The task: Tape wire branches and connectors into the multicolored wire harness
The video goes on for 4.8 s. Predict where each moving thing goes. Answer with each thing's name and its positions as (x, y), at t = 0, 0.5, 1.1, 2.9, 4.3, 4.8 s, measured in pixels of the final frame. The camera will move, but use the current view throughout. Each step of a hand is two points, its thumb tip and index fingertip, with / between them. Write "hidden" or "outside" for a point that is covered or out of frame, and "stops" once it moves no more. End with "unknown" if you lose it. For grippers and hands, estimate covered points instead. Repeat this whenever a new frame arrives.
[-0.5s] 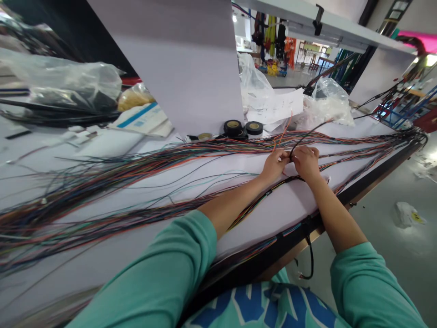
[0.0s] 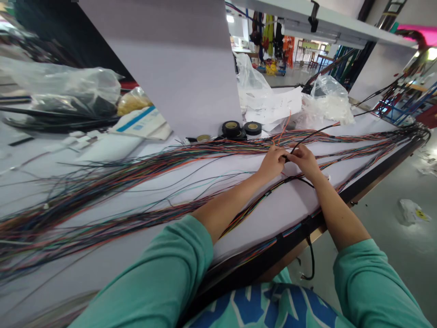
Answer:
left hand: (282, 159)/(289, 158) (292, 157)/(285, 158) (292, 178)/(286, 165) unknown

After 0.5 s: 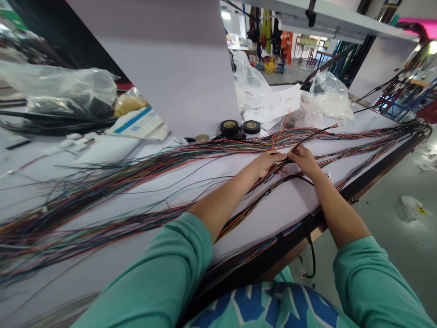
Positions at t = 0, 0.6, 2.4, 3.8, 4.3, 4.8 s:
small black tape roll: (284, 160) (286, 165) hidden (277, 153) (277, 153) (279, 159)
left hand: (291, 155)/(284, 157) (292, 176)/(285, 163) unknown

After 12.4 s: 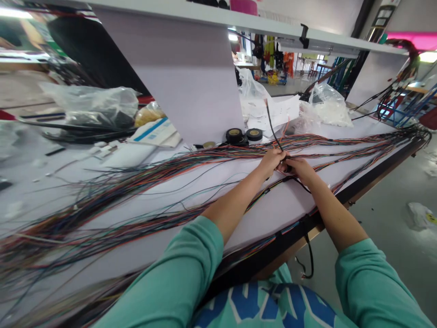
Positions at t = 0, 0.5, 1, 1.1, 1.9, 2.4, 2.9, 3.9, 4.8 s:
small black tape roll: (287, 166) (289, 168) (295, 162) (292, 163) (289, 165) (284, 170) (282, 171) (283, 166) (277, 181)
multicolored wire bundle with black-taped branch and white connector: (282, 159) (285, 160) (286, 156) (284, 158) (279, 166) (274, 173) (272, 174) (272, 165) (265, 179)
left hand: (286, 153)/(290, 156) (291, 157)/(286, 158) (286, 161)/(286, 157) (283, 169)/(286, 164) (273, 177)/(268, 177) (262, 177)/(265, 174) (259, 179)/(260, 179) (260, 163)/(266, 165) (255, 184)/(260, 188)
right hand: (283, 159)/(284, 167) (284, 164)/(287, 169) (287, 152)/(289, 162) (288, 146)/(291, 159) (285, 153)/(289, 159) (284, 161)/(282, 164) (281, 163)/(281, 166) (280, 156)/(281, 158) (272, 171)/(275, 171)

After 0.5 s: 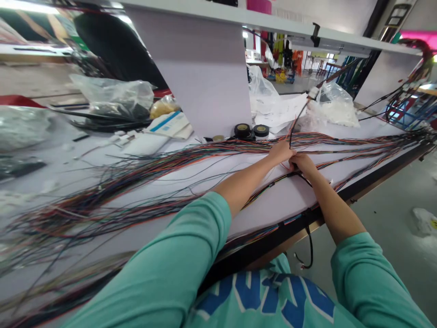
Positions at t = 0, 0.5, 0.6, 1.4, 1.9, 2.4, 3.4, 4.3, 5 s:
small black tape roll: (294, 164) (300, 159) (297, 159) (294, 160) (288, 165) (287, 166) (288, 161) (281, 174) (281, 172)
multicolored wire bundle with black-taped branch and white connector: (290, 156) (290, 152) (289, 154) (284, 160) (278, 167) (277, 168) (278, 159) (270, 173) (276, 169)
left hand: (295, 154)/(290, 155) (291, 157)/(291, 153) (288, 164)/(290, 159) (278, 171)/(273, 170) (267, 171)/(270, 168) (264, 172)/(266, 172) (266, 157)/(272, 159) (260, 177)/(265, 181) (283, 176)/(279, 172)
right hand: (289, 160)/(291, 164) (292, 148)/(293, 158) (294, 142)/(295, 156) (290, 149)/(294, 155) (289, 156)/(287, 159) (286, 158)/(286, 161) (286, 151)/(286, 154) (277, 165)/(280, 166) (277, 163)/(282, 165)

